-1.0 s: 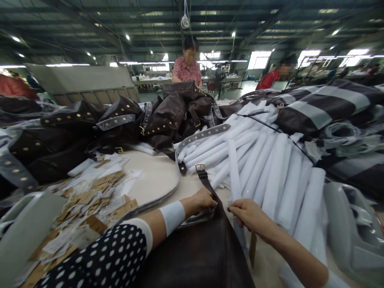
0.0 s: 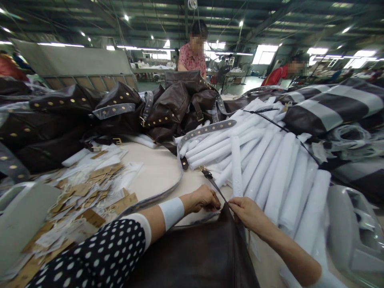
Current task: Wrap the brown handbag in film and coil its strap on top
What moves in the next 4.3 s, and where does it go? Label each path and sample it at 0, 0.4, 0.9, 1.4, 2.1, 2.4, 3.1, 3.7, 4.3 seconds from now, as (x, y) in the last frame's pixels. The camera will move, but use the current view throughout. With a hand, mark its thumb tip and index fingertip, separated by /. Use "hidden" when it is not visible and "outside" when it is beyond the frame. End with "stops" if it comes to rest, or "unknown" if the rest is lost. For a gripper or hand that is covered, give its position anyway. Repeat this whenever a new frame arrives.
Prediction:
brown leather handbag: (201, 258) (201, 256) (203, 247) (201, 268) outside outside stops
brown cardboard hang tag: (250, 242) (250, 241) (250, 245) (247, 235) (247, 202) (242, 194) (233, 190) (228, 192) (224, 189)
left hand: (222, 209)/(219, 206) (221, 209)/(228, 201) (222, 207)/(224, 205) (218, 205)/(219, 204) (220, 197)/(217, 197) (217, 193)/(216, 194) (220, 186)/(217, 189) (217, 194)/(216, 186) (222, 190)/(214, 181)
right hand: (229, 203)/(228, 215) (229, 203)/(223, 211) (230, 203)/(223, 209) (231, 211)/(229, 206) (253, 194)/(245, 195) (238, 199)/(235, 193) (232, 186)/(229, 192) (224, 190)/(229, 199) (219, 191)/(224, 199)

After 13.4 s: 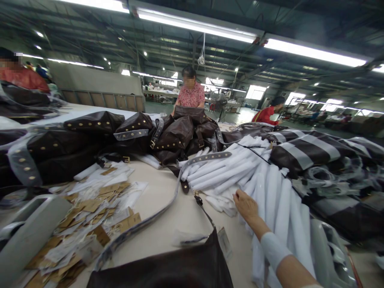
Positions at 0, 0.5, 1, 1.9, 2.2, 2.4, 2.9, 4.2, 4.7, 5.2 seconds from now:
brown leather handbag: (171, 270) (171, 270) (171, 270) (171, 270) (171, 270) (171, 270) (171, 270) (171, 270) (178, 281) (185, 274)
translucent film sleeve: hidden hidden (242, 240) (205, 233) (208, 227) (203, 222) (202, 226) (230, 270) (241, 254) hidden
right hand: (235, 195)/(235, 198) (231, 192)/(232, 196) (237, 209)/(242, 210) (216, 282)/outside (227, 264)/(232, 268) (227, 252)/(226, 252) (223, 253)/(223, 251) (226, 239)/(218, 245) (246, 243)/(244, 241) unknown

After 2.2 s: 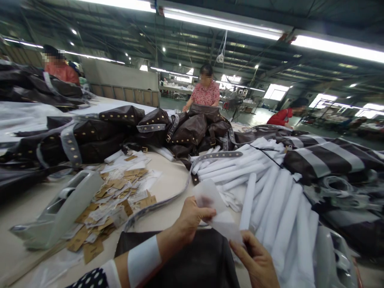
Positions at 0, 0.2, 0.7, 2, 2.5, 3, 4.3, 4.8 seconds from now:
brown leather handbag: (192, 262) (192, 262) (192, 262) (192, 262) (189, 250) (194, 247) (234, 235) (233, 237)
translucent film sleeve: (217, 212) (213, 207) (211, 210) (234, 247) (244, 241) hidden (282, 204) (278, 200)
left hand: (216, 212)/(212, 205) (212, 206)/(207, 198) (209, 203)/(203, 195) (225, 227)/(232, 238) (210, 196)/(207, 198) (220, 192)/(218, 189) (259, 200)/(253, 202) (255, 197)/(250, 199)
right hand: (231, 243)/(235, 249) (232, 234)/(231, 235) (229, 234)/(228, 234) (232, 223)/(224, 228) (249, 233)/(248, 232) unknown

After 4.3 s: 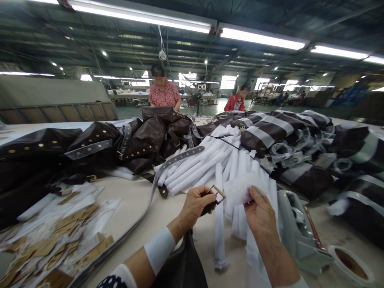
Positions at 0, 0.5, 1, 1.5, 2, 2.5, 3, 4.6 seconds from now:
brown leather handbag: (182, 268) (182, 271) (184, 271) (183, 273) (182, 275) (181, 277) (178, 280) (164, 272)
translucent film sleeve: (241, 189) (236, 187) (237, 188) (235, 188) (228, 191) (224, 192) (218, 189) (185, 189)
left hand: (218, 196)/(215, 199) (214, 194)/(212, 197) (213, 194)/(210, 196) (215, 195)/(211, 197) (217, 197)/(213, 201) (217, 199)/(214, 198) (211, 193)/(209, 196) (182, 195)/(183, 202)
right hand: (249, 187)/(256, 188) (244, 185)/(250, 186) (245, 185)/(250, 187) (240, 186)/(245, 186) (234, 188)/(239, 186) (226, 187)/(229, 184) (213, 195)/(212, 192) (190, 196)/(189, 194)

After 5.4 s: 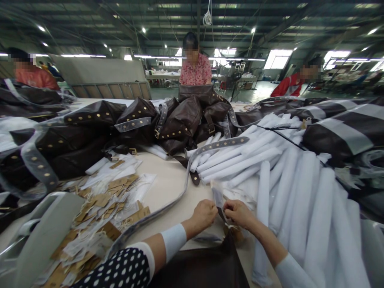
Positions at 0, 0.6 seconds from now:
translucent film sleeve: (218, 197) (222, 209)
right hand: (228, 213)/(225, 215) (244, 239)/(242, 244)

